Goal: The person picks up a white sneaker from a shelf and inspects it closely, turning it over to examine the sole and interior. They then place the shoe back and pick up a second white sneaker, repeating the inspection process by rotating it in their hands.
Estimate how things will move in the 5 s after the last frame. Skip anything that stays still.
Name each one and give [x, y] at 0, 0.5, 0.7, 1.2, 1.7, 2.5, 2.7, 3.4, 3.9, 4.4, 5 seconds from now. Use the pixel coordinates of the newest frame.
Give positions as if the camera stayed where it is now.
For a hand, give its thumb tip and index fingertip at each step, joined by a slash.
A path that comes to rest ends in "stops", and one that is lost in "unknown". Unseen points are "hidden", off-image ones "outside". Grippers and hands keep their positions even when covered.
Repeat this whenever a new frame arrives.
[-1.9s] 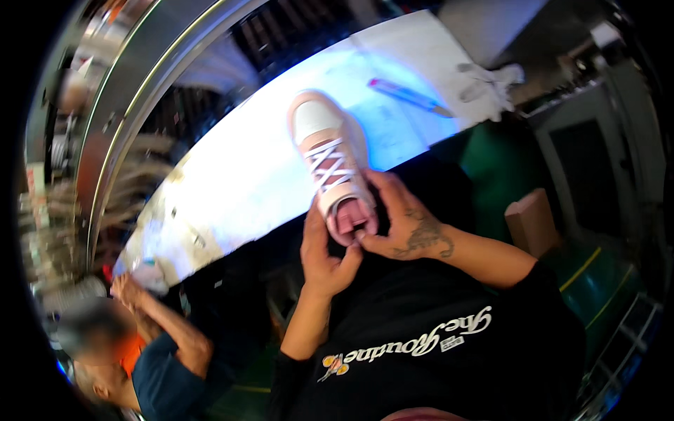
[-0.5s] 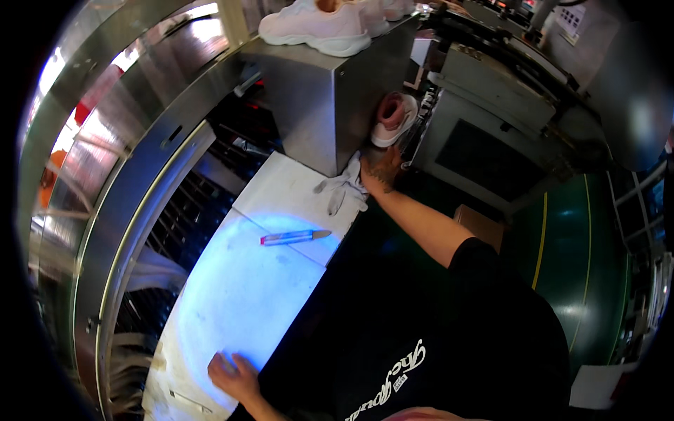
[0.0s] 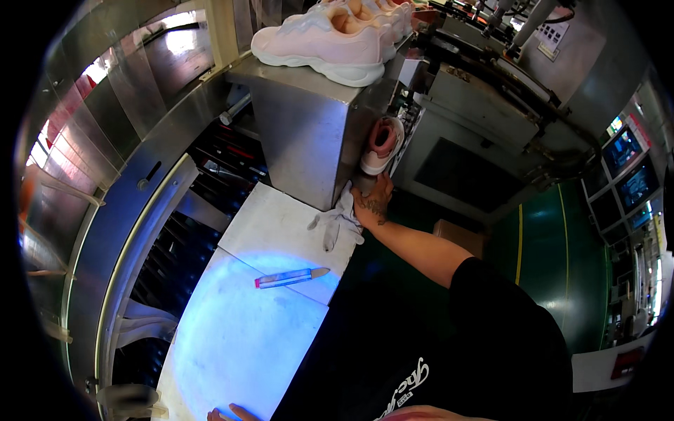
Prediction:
right hand: [354, 190]/[381, 172] [360, 191]/[386, 172] [361, 191]/[385, 171] [362, 189]/[386, 172] [371, 187]/[386, 171] [367, 168]/[389, 156] [365, 167]/[385, 154] [364, 174]/[384, 159] [359, 175]/[382, 162] stops

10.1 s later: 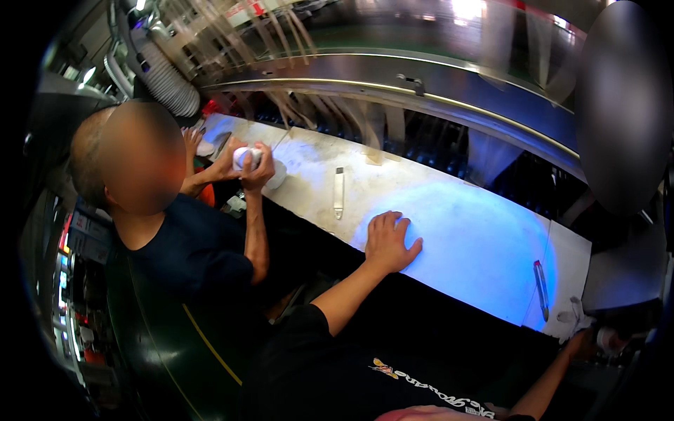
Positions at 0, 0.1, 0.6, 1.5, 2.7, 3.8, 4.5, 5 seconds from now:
right hand: [590, 331]/[593, 337] [589, 332]/[590, 337] [613, 339]/[600, 346] unknown

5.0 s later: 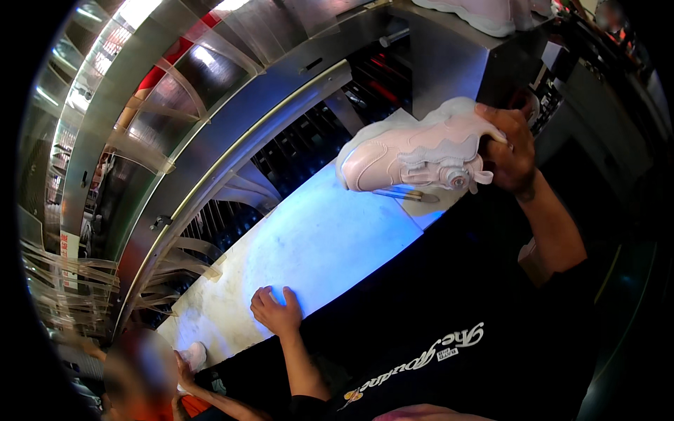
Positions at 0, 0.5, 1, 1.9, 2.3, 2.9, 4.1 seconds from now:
pale pink sneaker with dial closure: [419, 151] [421, 148] [403, 152] [402, 281] [405, 276] [406, 277] [405, 268]
left hand: [285, 291]/[269, 289] [284, 290]/[268, 288] [284, 292]/[267, 290] [340, 314]/[328, 302] [341, 315]/[332, 304] [341, 313]/[333, 307] [350, 319]/[326, 304]
right hand: [463, 153]/[488, 143] [466, 146]/[490, 134] [448, 188]/[466, 144] [453, 292]/[456, 240] [461, 255]/[477, 241] [456, 269]/[470, 247] [439, 262]/[456, 258]

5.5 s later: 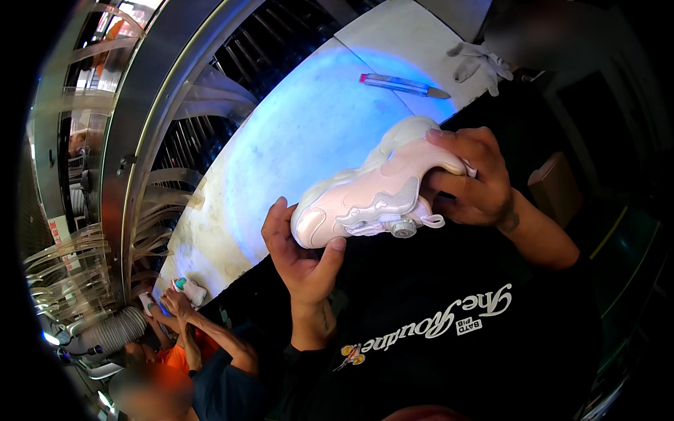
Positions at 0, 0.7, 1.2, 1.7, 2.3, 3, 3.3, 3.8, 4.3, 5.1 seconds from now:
pale pink sneaker with dial closure: [379, 189] [379, 204] [377, 198] [380, 190] [382, 191] [384, 213] [381, 219] [382, 217] [384, 213] [383, 206]
left hand: [338, 240]/[283, 201] [337, 259]/[306, 194] [316, 240]/[307, 189] [306, 228]/[307, 186] [317, 234]/[308, 188] [352, 273]/[295, 195] [349, 277]/[292, 200] [352, 281]/[294, 199] [350, 279]/[293, 197] [344, 264]/[295, 194]
right hand: [428, 191]/[433, 176] [426, 178]/[426, 164] [431, 169]/[422, 161] [430, 178]/[419, 158] [433, 181]/[427, 153] [457, 216]/[446, 153] [455, 222]/[444, 158] [457, 221]/[447, 153] [456, 220]/[445, 152] [442, 213]/[435, 150]

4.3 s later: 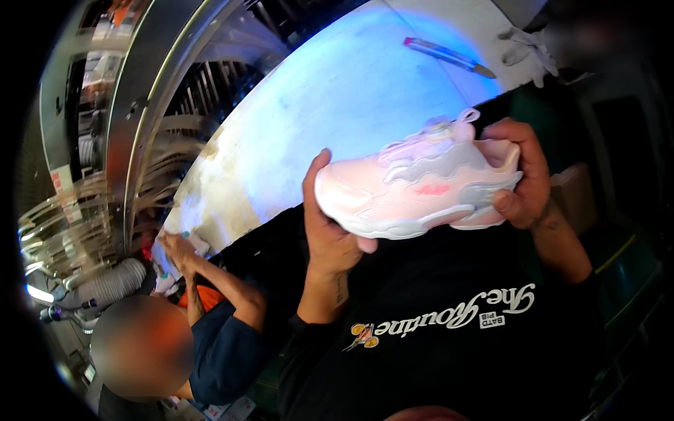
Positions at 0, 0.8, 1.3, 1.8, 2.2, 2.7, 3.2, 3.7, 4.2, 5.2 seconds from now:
pale pink sneaker with dial closure: [419, 183] [418, 175] [417, 175] [413, 179] [404, 179] [404, 181] [402, 177] [395, 179] [400, 180] [395, 172]
left hand: [374, 250]/[317, 154] [369, 233]/[320, 151] [373, 230]/[324, 150] [385, 245]/[318, 154] [369, 247]/[310, 160] [372, 243]/[313, 164] [372, 231]/[312, 158] [370, 219]/[311, 158] [374, 222]/[317, 158] [364, 206]/[307, 155]
right hand: [492, 203]/[488, 130] [480, 193]/[479, 126] [479, 188]/[476, 128] [478, 188]/[478, 124] [472, 193]/[471, 125] [469, 193]/[467, 126] [465, 192]/[466, 125] [459, 193]/[460, 129] [462, 197]/[465, 132] [451, 197]/[462, 124]

